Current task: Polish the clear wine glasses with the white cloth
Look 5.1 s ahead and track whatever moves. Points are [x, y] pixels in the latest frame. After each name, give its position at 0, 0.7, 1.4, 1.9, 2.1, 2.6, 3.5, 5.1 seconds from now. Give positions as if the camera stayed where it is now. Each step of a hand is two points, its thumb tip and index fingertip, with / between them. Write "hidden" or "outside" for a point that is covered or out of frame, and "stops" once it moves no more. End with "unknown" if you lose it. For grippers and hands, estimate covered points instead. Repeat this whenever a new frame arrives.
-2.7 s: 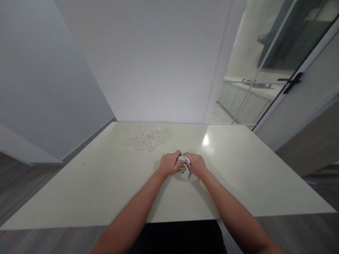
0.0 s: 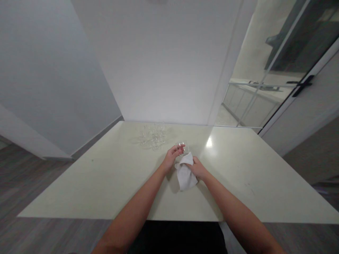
white cloth: [186, 174] [187, 174] [190, 177] [193, 179] [187, 175] [193, 180] [187, 164] [189, 165]
left hand: [183, 150]/[184, 146] [186, 154]/[183, 147] [181, 150]/[182, 146] [183, 157]/[188, 149] [186, 155]/[187, 146] [184, 158]/[189, 147] [176, 144]/[181, 149] [172, 144]/[178, 145]
right hand: [184, 163]/[182, 162] [188, 162]/[186, 161] [184, 163]/[183, 163] [185, 166]/[185, 169] [183, 164]/[182, 163] [187, 166]/[183, 172] [188, 157]/[186, 153] [188, 159]/[189, 157]

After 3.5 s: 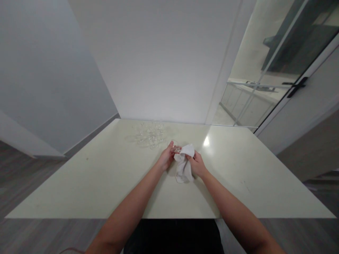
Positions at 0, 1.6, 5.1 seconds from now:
clear wine glass: [178, 151] [177, 150] [213, 139]
left hand: [173, 142]/[178, 148] [170, 142]/[176, 144] [213, 151]/[210, 144]

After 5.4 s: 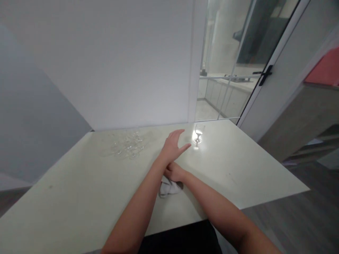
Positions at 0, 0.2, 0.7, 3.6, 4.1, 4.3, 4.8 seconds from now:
white cloth: [169, 186] [166, 174] [176, 166] [170, 168] [174, 163] [175, 160] [177, 157]
clear wine glass: [131, 147] [131, 147] [130, 147] [161, 153] [171, 151] stops
left hand: [188, 145]/[185, 131] [141, 139]/[130, 132] [139, 147]/[120, 142] [168, 155]/[169, 149] [171, 155]/[169, 147] [170, 158]/[169, 148] [174, 159]/[169, 146]
right hand: [160, 169]/[157, 170] [164, 163]/[159, 164] [182, 149]/[172, 147] [173, 154]/[173, 151] [179, 148]/[178, 147] [173, 155]/[175, 151] [179, 152]/[172, 151]

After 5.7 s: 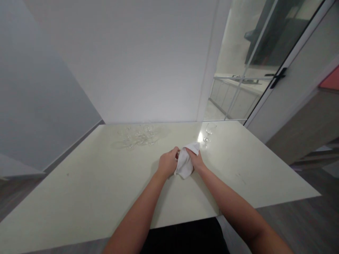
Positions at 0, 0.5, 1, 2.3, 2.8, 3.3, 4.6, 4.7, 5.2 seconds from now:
clear wine glass: [178, 155] [178, 155] [177, 154] [176, 154] [177, 155] [177, 154] [180, 155] [183, 148] [182, 150]
left hand: [180, 157]/[180, 154] [179, 159]/[182, 152] [179, 158]/[180, 151] [178, 158]/[179, 153] [180, 155]/[181, 154] [180, 157]/[180, 152] [182, 156]/[184, 156] [181, 153]/[184, 157] [183, 156]/[181, 163]
right hand: [186, 150]/[187, 148] [187, 149]/[189, 147] [187, 149]/[187, 147] [186, 148]/[186, 148] [186, 150]/[186, 150] [193, 146]/[190, 146] [188, 150]/[189, 149] [187, 151]/[188, 152] [186, 153]/[188, 151]

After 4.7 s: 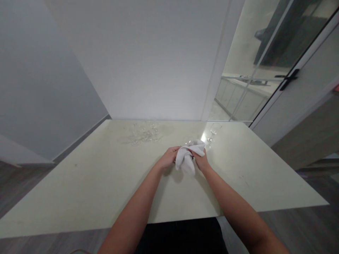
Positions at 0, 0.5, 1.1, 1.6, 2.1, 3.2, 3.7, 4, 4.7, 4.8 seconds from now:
clear wine glass: [186, 147] [185, 149] [182, 154] stops

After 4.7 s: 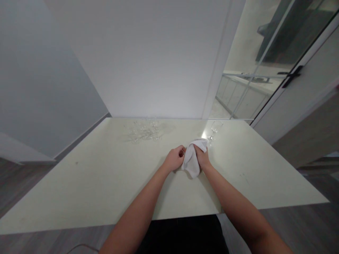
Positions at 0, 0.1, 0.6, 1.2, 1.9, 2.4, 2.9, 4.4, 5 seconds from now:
left hand: [187, 155]/[186, 155] [187, 156]/[186, 155] [185, 156]/[187, 151] [186, 156]/[187, 148] [189, 152]/[188, 155] [188, 150]/[188, 152] [189, 155]/[189, 154] [188, 149]/[182, 140] [186, 150]/[183, 141]
right hand: [194, 145]/[194, 145] [194, 145]/[194, 145] [194, 145]/[194, 144] [194, 144]/[194, 143] [191, 150]/[193, 148] [192, 148]/[193, 146] [192, 149]/[194, 148] [181, 157]/[179, 149] [181, 158]/[181, 153]

